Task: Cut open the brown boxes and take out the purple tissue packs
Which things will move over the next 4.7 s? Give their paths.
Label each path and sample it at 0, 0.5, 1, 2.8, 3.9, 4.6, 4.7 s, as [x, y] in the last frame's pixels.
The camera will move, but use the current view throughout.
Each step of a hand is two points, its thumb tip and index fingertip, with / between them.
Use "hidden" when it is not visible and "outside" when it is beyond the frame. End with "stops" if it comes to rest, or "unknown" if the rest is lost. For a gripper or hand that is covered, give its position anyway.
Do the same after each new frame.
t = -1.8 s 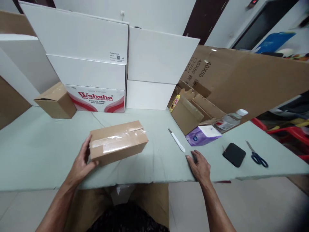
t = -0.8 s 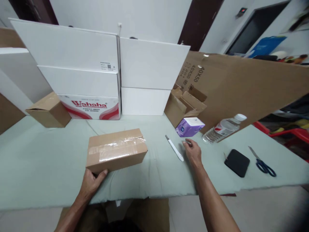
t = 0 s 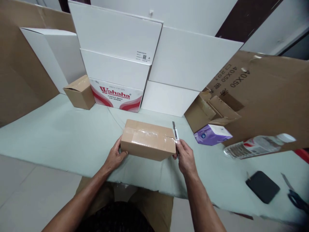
brown cardboard box: [148, 140] [150, 141] [147, 143] [149, 141] [151, 143] [149, 147] [148, 147]
white utility knife: [176, 135] [190, 142] [154, 132] [191, 140] [185, 148] stops
left hand: [129, 149]/[126, 136] [126, 141]/[122, 125] [132, 138]/[135, 122] [127, 138]/[132, 123] [128, 140]/[125, 136] [121, 144]/[125, 143] [126, 143]/[129, 141]
right hand: [176, 139]/[173, 143] [188, 145]/[184, 144] [159, 135]/[158, 140] [199, 141]/[197, 143] [182, 149]/[183, 143] [179, 165]/[176, 167] [178, 168]/[175, 166]

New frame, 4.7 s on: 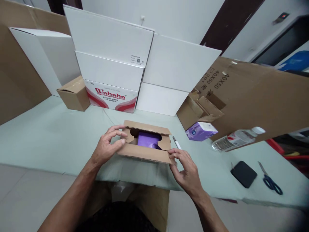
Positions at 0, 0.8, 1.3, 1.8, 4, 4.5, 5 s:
brown cardboard box: [145, 144] [149, 141] [149, 139] [149, 137] [157, 151] stops
left hand: [124, 141]/[127, 139] [125, 149]/[134, 141] [128, 147]/[137, 142] [127, 139]/[122, 124] unknown
right hand: [172, 161]/[170, 159] [156, 137]/[158, 126] [160, 135]/[154, 129] [174, 133]/[176, 133] [157, 146]/[155, 147] [158, 139]/[155, 138] [169, 129]/[167, 127]

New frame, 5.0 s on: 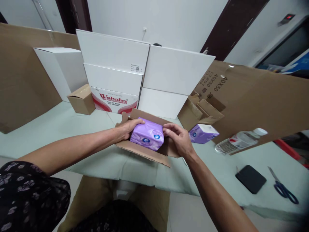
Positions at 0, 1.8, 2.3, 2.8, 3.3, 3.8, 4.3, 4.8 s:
purple tissue pack: [147, 135] [129, 135] [131, 138] [155, 139] [163, 135] [163, 136] [131, 144] [118, 140]
left hand: [147, 122]/[146, 123] [116, 141]/[112, 116] [119, 144]/[115, 119] [141, 146]/[134, 126] [145, 143]/[139, 124] [146, 148]/[139, 126] [116, 151]/[116, 127] [105, 147]/[105, 125]
right hand: [164, 129]/[163, 127] [141, 155]/[138, 147] [138, 143]/[137, 136] [165, 149]/[174, 131] [172, 149]/[181, 134] [174, 148]/[179, 134] [171, 151]/[170, 142] [164, 136]/[167, 128]

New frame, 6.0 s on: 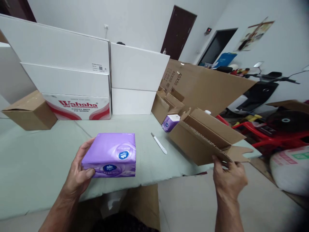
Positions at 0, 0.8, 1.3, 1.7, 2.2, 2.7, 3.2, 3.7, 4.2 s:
brown cardboard box: [205, 138] [193, 134] [184, 129] [179, 124] stops
purple tissue pack: [111, 155] [114, 157] [119, 158] [124, 159] [129, 154] [140, 166] [177, 160] [192, 156] [187, 145]
left hand: [97, 166]/[94, 140] [101, 166]/[98, 142] [106, 167]/[103, 143] [111, 169]/[107, 143] [117, 167]/[113, 141] [132, 162]/[128, 152] [172, 166]/[168, 142] [176, 173]/[173, 153] [152, 179]/[156, 171]
right hand: [214, 155]/[215, 156] [199, 148]/[199, 148] [187, 138]/[186, 139] [180, 134]/[182, 128] [143, 172]/[144, 136] [148, 188]/[155, 151] [168, 175]/[193, 158] [183, 156]/[208, 152] [178, 145]/[202, 145]

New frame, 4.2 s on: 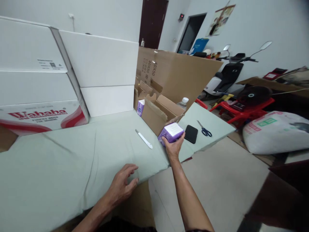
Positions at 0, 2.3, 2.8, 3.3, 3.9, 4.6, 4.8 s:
brown cardboard box: [7, 139] [7, 139] outside outside [70, 157] [68, 153] [71, 153]
white utility knife: [144, 139] [144, 139] [144, 139] [144, 139] [144, 139] [140, 134] [139, 132]
purple tissue pack: [171, 135] [164, 130] stops
left hand: [136, 179]/[140, 169] [6, 142]/outside unknown

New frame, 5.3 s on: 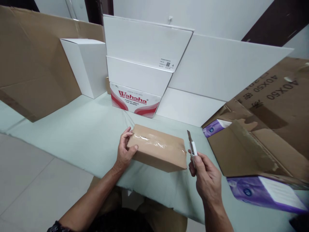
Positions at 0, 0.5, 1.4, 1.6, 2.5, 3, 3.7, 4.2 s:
brown cardboard box: [157, 148] [155, 147] [157, 148] [157, 148] [153, 148] [151, 149] [153, 148] [154, 148]
white utility knife: [193, 148] [195, 151] [192, 148] [193, 149] [146, 133] [147, 133] [160, 138] [166, 140]
left hand: [137, 144]/[132, 136] [137, 145]/[131, 135] [137, 146]/[132, 134] [136, 146]/[133, 127] [137, 144]/[139, 125] stops
right hand: [194, 154]/[188, 154] [197, 153]/[189, 151] [189, 154]/[183, 151] [190, 155]/[186, 151] [152, 135]/[155, 139] [156, 134]/[157, 138] [172, 139]/[168, 142] [176, 142]/[176, 147]

